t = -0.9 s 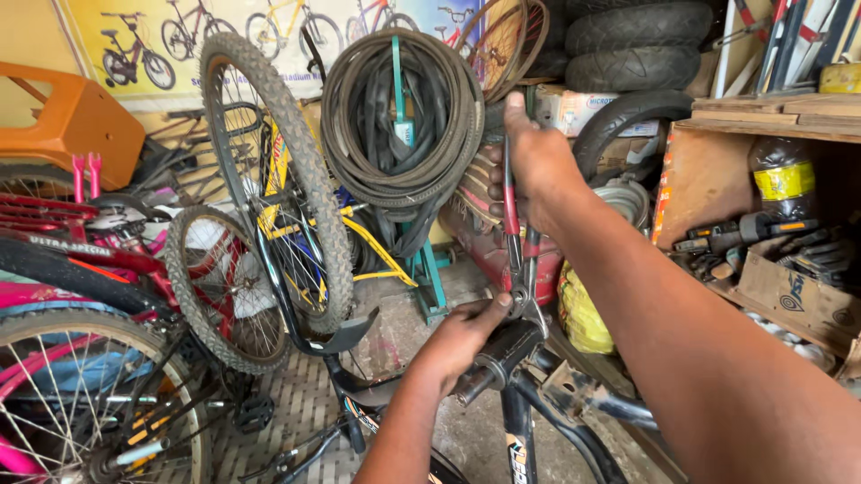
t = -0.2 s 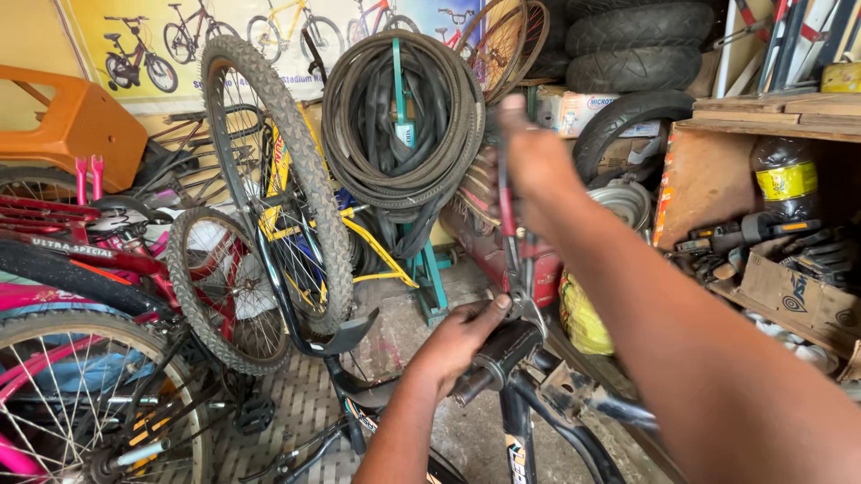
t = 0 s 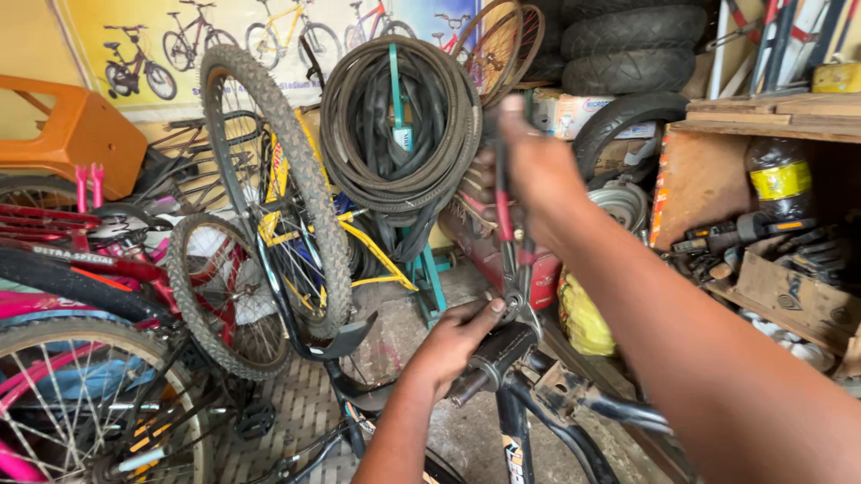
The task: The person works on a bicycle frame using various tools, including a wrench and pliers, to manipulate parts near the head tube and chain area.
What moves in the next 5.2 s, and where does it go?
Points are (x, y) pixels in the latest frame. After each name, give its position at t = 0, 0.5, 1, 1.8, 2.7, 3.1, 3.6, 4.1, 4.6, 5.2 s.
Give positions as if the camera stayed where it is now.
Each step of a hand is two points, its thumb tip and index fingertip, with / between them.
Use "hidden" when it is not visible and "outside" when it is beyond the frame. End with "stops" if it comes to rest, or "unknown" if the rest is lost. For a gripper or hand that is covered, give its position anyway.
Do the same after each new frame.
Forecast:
red and black handled pliers: (514, 245) (610, 275) (616, 285) (598, 277) (587, 275) (550, 249) (623, 292) (620, 305) (551, 239) (727, 282)
left hand: (498, 302)/(512, 315) (498, 311)/(508, 315) (501, 312)/(512, 311) (502, 311)/(509, 307) (503, 317)/(510, 316) (484, 309)/(496, 314) (501, 310)/(508, 308) (499, 313)/(510, 313) (490, 307)/(498, 310) (492, 382)/(468, 398)
right hand: (514, 105)/(495, 158) (783, 178)/(701, 193) (820, 204)/(722, 220) (748, 161)/(653, 196) (725, 135)/(653, 159) (601, 110)/(555, 161) (811, 228)/(718, 220) (847, 235)/(724, 240) (613, 89)/(558, 150) outside/(831, 206)

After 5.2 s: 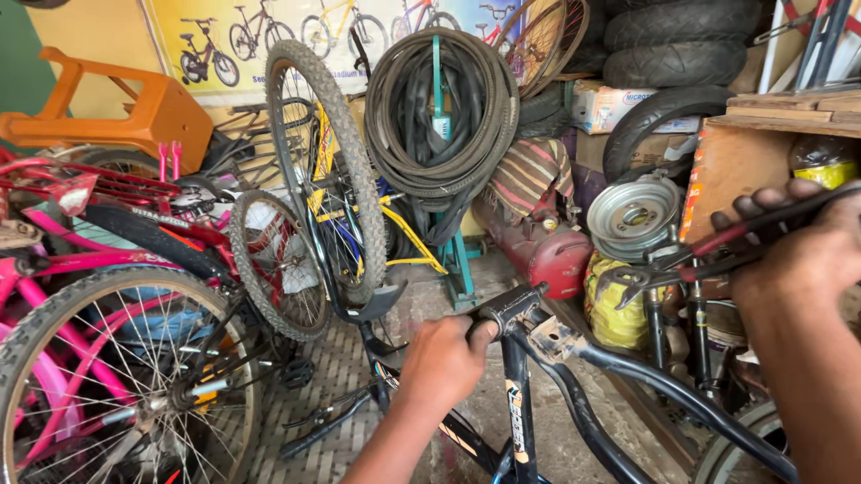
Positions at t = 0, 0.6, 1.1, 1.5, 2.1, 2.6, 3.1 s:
red and black handled pliers: (710, 258) (646, 235) (637, 231) (622, 232) (591, 234) (583, 237) (586, 225)
left hand: (491, 325)/(472, 340) (468, 309)/(468, 341) (458, 309)/(460, 342) (473, 307)/(472, 346) (521, 253)/(519, 255) (522, 258)/(524, 265) (522, 261)/(520, 260)
right hand: outside/(806, 191) (832, 160)/(779, 156) (823, 159)/(749, 174) (794, 162)/(718, 171) (712, 168)/(669, 164) (693, 144)/(637, 172) (683, 135)/(634, 145)

